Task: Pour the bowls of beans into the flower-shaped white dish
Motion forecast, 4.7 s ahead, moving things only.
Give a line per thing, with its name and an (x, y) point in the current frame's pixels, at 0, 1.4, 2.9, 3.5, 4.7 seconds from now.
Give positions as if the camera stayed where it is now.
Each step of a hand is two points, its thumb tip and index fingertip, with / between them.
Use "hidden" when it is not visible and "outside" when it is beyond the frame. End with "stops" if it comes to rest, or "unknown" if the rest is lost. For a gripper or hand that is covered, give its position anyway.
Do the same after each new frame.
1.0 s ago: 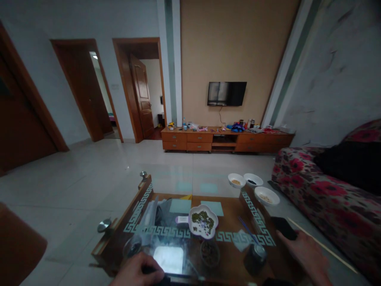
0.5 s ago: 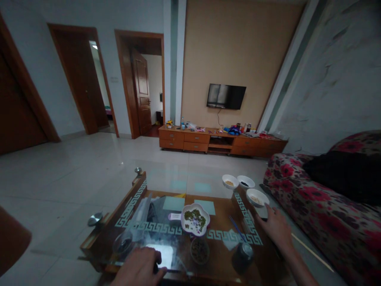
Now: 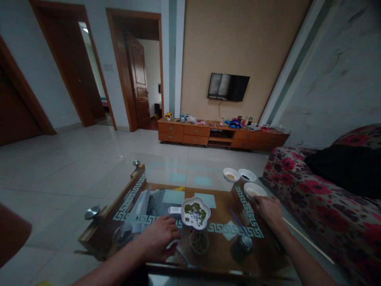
small white bowl: hidden (192, 208) (255, 190) (258, 191) (258, 191)
small white bowl: (231, 175) (231, 175) (231, 175) (231, 175) (194, 200)
left hand: (172, 242)/(175, 241) (186, 217)/(183, 199) (174, 194)/(173, 176) (176, 195)/(177, 179) (190, 210)/(193, 187)

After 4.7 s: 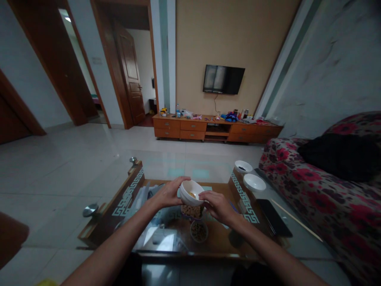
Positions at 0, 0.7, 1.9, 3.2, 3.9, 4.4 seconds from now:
small white bowl: (191, 193) (190, 195) (226, 166) stops
small white bowl: (243, 167) (243, 167) (243, 167) (218, 154) (185, 201) (191, 196)
left hand: (187, 203)/(190, 180) (189, 183)/(179, 197) (177, 184)/(177, 175) (182, 188)/(180, 170) (181, 209)/(181, 183) (188, 181)/(185, 189)
right hand: (204, 203)/(199, 202) (197, 195)/(195, 191) (230, 174)/(226, 172) (227, 167)/(218, 163) (193, 209)/(190, 204) (200, 198)/(200, 199)

